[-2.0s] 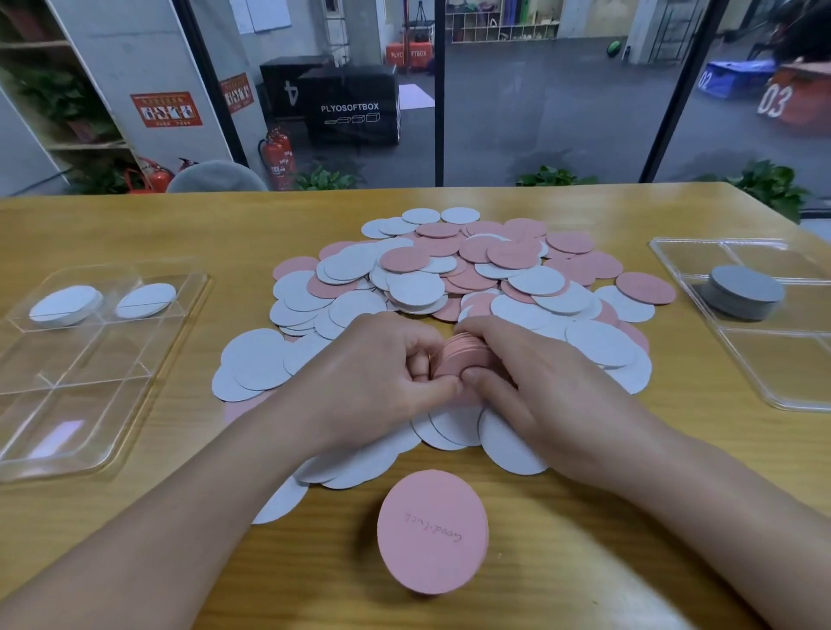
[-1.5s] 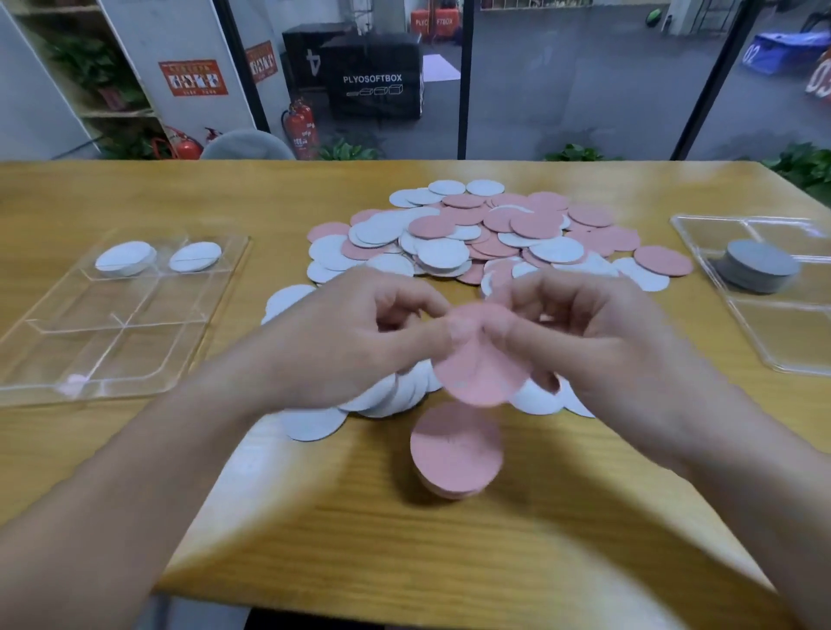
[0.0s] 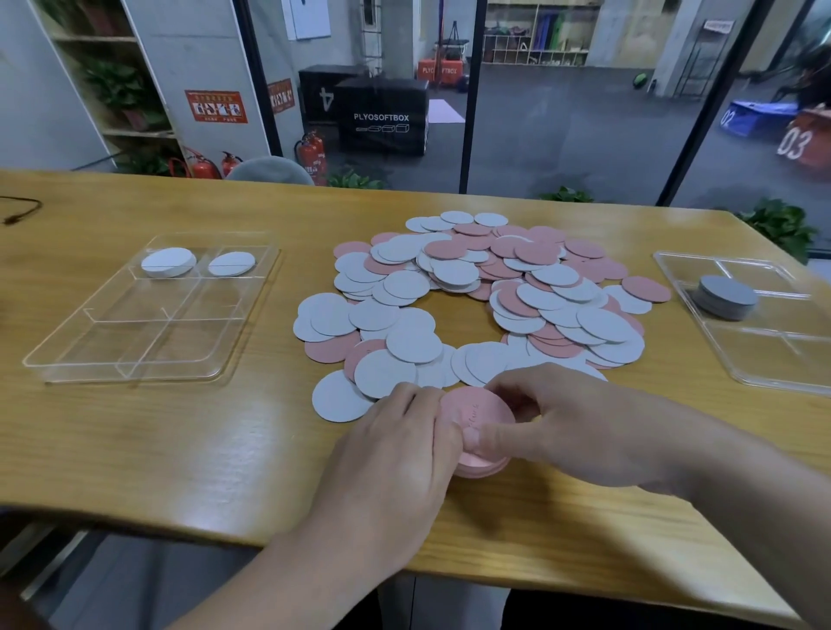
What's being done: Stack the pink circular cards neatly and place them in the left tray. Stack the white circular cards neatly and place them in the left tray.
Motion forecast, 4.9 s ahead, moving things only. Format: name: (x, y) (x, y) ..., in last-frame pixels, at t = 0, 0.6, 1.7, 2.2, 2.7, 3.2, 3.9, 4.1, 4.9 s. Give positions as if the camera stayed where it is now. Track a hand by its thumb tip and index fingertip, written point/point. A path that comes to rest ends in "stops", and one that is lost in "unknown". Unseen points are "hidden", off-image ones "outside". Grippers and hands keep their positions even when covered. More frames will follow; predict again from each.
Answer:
stack of pink round cards: (475, 423) (465, 422) (444, 427) (145, 260) (140, 291) (130, 293) stops
stack of white round cards: hidden hidden hidden hidden hidden hidden (526, 385) (535, 384) (497, 337)
white round card: hidden hidden hidden hidden hidden hidden (427, 371) (435, 363) (453, 308)
left hand: (440, 413)/(440, 440) (459, 454)/(456, 390) (411, 425)/(432, 397) (41, 266)/(48, 262) (64, 279)/(79, 279) (20, 250)/(30, 261) (436, 362)/(428, 327) (448, 356)/(446, 326) (461, 311)/(452, 287)
right hand: (462, 433)/(482, 432) (455, 468)/(467, 384) (450, 422)/(443, 395) (94, 226)/(142, 266) (104, 265)/(153, 284) (125, 228)/(147, 256) (503, 409)/(502, 379) (512, 402)/(510, 379) (486, 337)/(513, 327)

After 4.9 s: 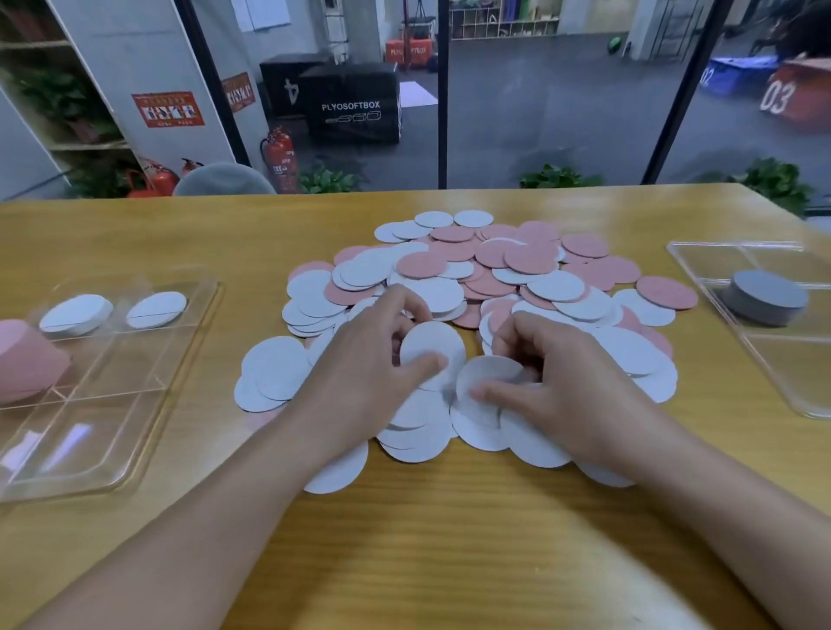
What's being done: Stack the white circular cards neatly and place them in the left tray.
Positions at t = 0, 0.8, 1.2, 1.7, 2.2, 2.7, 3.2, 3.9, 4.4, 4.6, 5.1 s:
stack of white round cards: (492, 390) (541, 377) (561, 375) (555, 377) (550, 386) (566, 358) (563, 359) (513, 408) (519, 417) (518, 416) (523, 404)
white round card: (482, 423) (482, 423) (481, 416) (466, 386) hidden hidden hidden hidden hidden hidden hidden
white round card: (538, 435) (538, 435) (538, 435) (538, 435) (538, 435) (542, 440) (536, 442) (478, 419) hidden hidden hidden
white round card: hidden hidden hidden hidden hidden hidden hidden hidden (409, 402) (417, 403) (439, 403)
left hand: (444, 356)/(429, 327) (432, 353)/(463, 349) (510, 445)/(491, 390) (457, 358)/(458, 351) (469, 386)/(506, 344) (569, 465)/(540, 412) (559, 463)/(548, 410) (450, 386)/(481, 385) (418, 427)/(433, 376) (428, 425)/(443, 379) (429, 377)/(428, 381)
right hand: (478, 391)/(512, 375) (533, 361)/(548, 389) (552, 360)/(563, 388) (547, 364)/(560, 388) (545, 380)/(555, 396) (561, 349)/(564, 368) (559, 349)/(566, 369) (515, 400)/(516, 404) (509, 410)/(529, 424) (509, 410)/(528, 422) (518, 397)/(535, 408)

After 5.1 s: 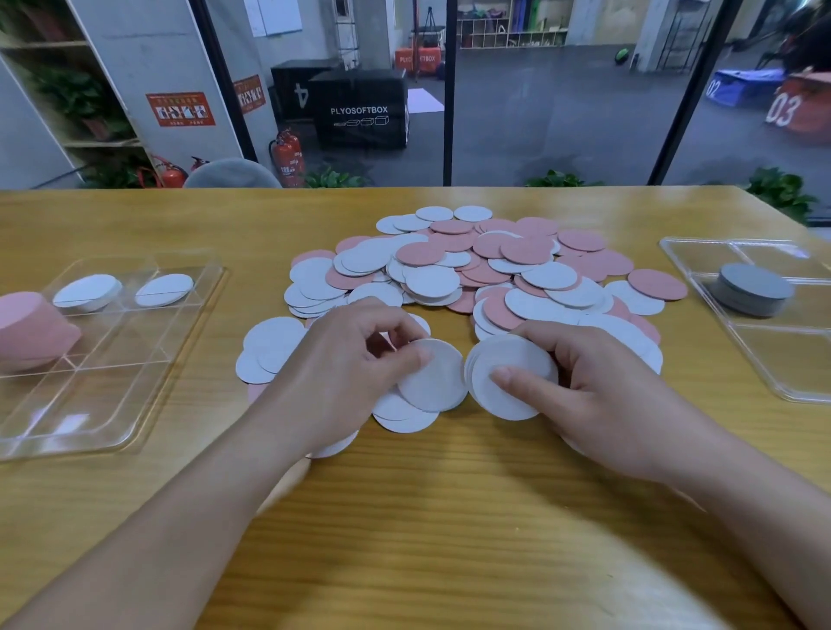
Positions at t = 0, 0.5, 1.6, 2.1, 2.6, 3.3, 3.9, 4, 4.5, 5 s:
stack of white round cards: (512, 377) (520, 369) (505, 389) (509, 378) (503, 380) (517, 386) (512, 381) (505, 392) (517, 381) (518, 373)
white round card: (431, 375) (455, 381) hidden hidden hidden hidden hidden hidden hidden hidden
white round card: hidden hidden (403, 395) (430, 378) (464, 394) hidden hidden hidden hidden hidden
white round card: (405, 410) (405, 410) (405, 410) (405, 410) (405, 410) (444, 420) (466, 410) (472, 415) hidden hidden
white round card: hidden hidden hidden hidden hidden (449, 375) (442, 381) (441, 382) (435, 387) (445, 401)
left hand: (423, 350)/(421, 353) (435, 369)/(441, 330) (407, 405)/(421, 370) (437, 348)/(423, 348) (444, 369)/(450, 367) (438, 450)/(435, 387) (432, 376)/(452, 380) (435, 380)/(472, 380) (452, 399)/(462, 364) (439, 364)/(454, 355)
right hand: (506, 368)/(524, 382) (513, 360)/(531, 383) (500, 381)/(503, 387) (506, 370)/(510, 377) (501, 371)/(492, 367) (505, 378)/(511, 383) (510, 368)/(507, 376) (502, 378)/(493, 381) (508, 371)/(509, 376) (514, 357)/(518, 378)

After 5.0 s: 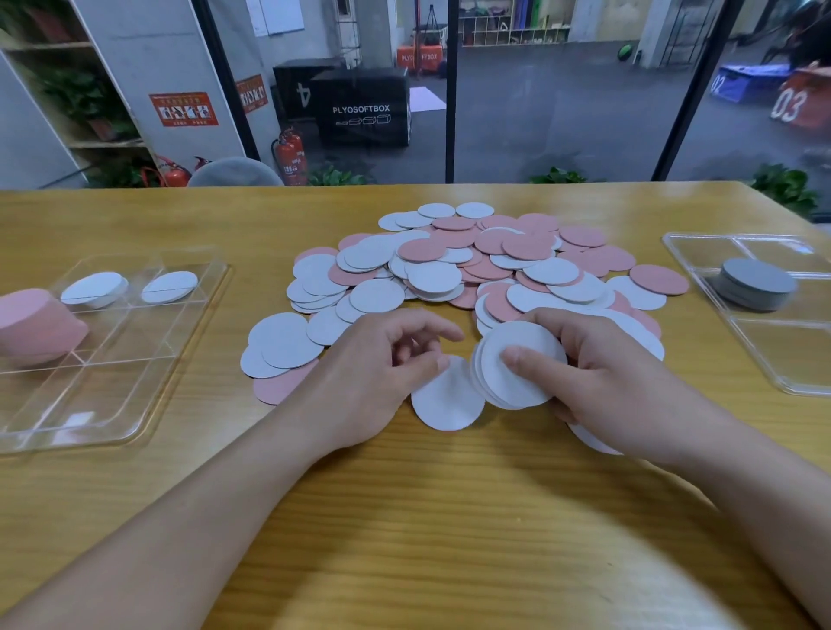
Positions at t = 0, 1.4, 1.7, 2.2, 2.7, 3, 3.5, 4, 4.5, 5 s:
stack of white round cards: (518, 365) (511, 369) (512, 368) (513, 366) (518, 352) (526, 345) (505, 381) (503, 380) (502, 366) (497, 384)
white round card: hidden hidden hidden (420, 333) (433, 334) (458, 358) hidden hidden hidden hidden
white round card: hidden hidden hidden hidden hidden hidden (432, 347) (427, 344) (454, 383) hidden
left hand: (440, 357)/(455, 348) (415, 332)/(427, 332) (425, 326)/(413, 302) (422, 330)/(408, 293) (413, 321)/(412, 320) (438, 355)/(437, 330) (415, 326)/(427, 315) (427, 339)/(423, 321) (436, 350)/(446, 353) (410, 337)/(400, 308)
right hand: (515, 349)/(519, 370) (504, 359)/(517, 376) (507, 357)/(519, 374) (509, 357)/(515, 372) (515, 337)/(510, 350) (523, 326)/(519, 345) (494, 375)/(490, 366) (494, 374)/(497, 367) (501, 358)/(497, 354) (491, 377)/(494, 377)

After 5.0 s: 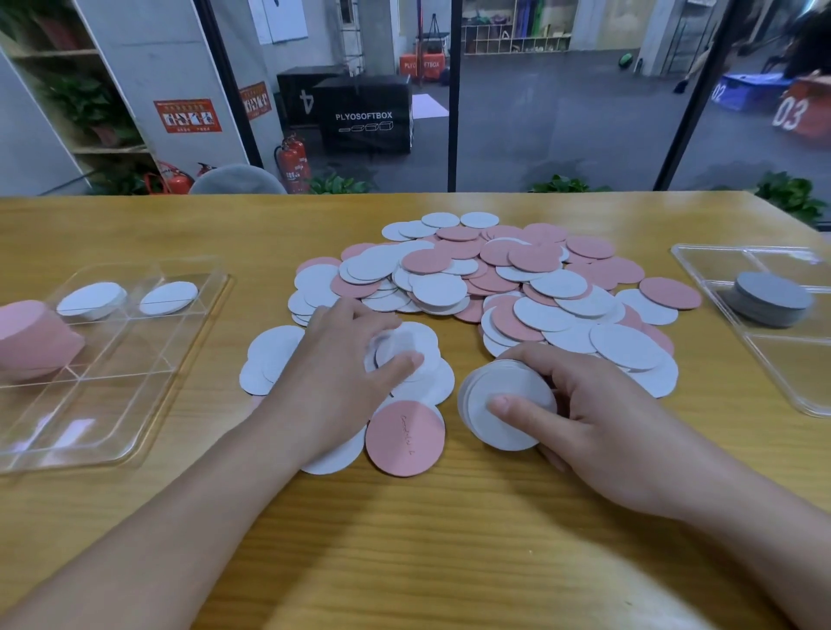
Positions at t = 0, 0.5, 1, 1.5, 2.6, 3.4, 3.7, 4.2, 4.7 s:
stack of white round cards: (508, 405) (508, 401) (507, 395) (483, 396) (498, 523) stops
stack of white round cards: hidden hidden hidden hidden (428, 441) (409, 428) (475, 388) (495, 365) (478, 381)
pink round card: (405, 438) (405, 438) (405, 438) hidden (399, 437) (319, 370) (290, 346) stops
white round card: (406, 353) (416, 354) (464, 386) hidden hidden hidden hidden hidden hidden
white round card: hidden hidden hidden hidden hidden hidden (415, 380) (431, 376) hidden
left hand: (416, 353)/(406, 322) (420, 356)/(418, 314) (447, 366)/(468, 373) (471, 424)/(443, 428) (413, 454)/(401, 403) (372, 335)/(383, 329) (422, 403)/(418, 357) (423, 338)/(419, 353) (386, 338)/(403, 336)
right hand: (502, 398)/(505, 398) (505, 395)/(507, 394) (505, 392)/(502, 383) (481, 419)/(495, 399) (510, 476)/(519, 464) (410, 453)/(415, 397) (465, 399)/(468, 375) (501, 348)/(505, 365) (482, 367)/(488, 381)

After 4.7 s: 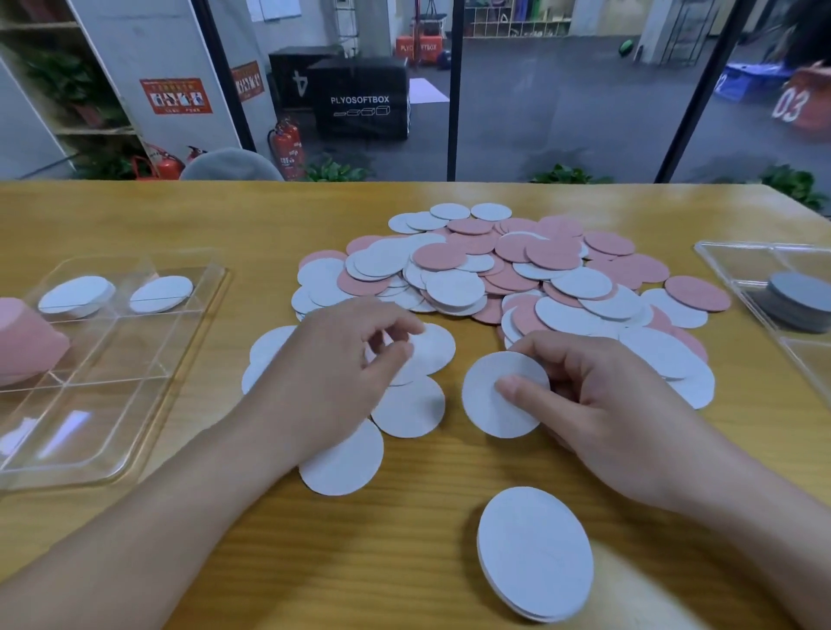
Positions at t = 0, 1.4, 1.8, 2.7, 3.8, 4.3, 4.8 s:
white round card: hidden (425, 356) (427, 359) (456, 396) hidden hidden hidden
white round card: hidden hidden hidden (433, 346) (432, 348) (446, 390) hidden
left hand: (401, 343)/(420, 342) (411, 344)/(423, 328) (431, 376)/(417, 338) (428, 375)/(436, 333) (429, 345)/(421, 320) (425, 358)/(434, 363) (404, 409)/(414, 372)

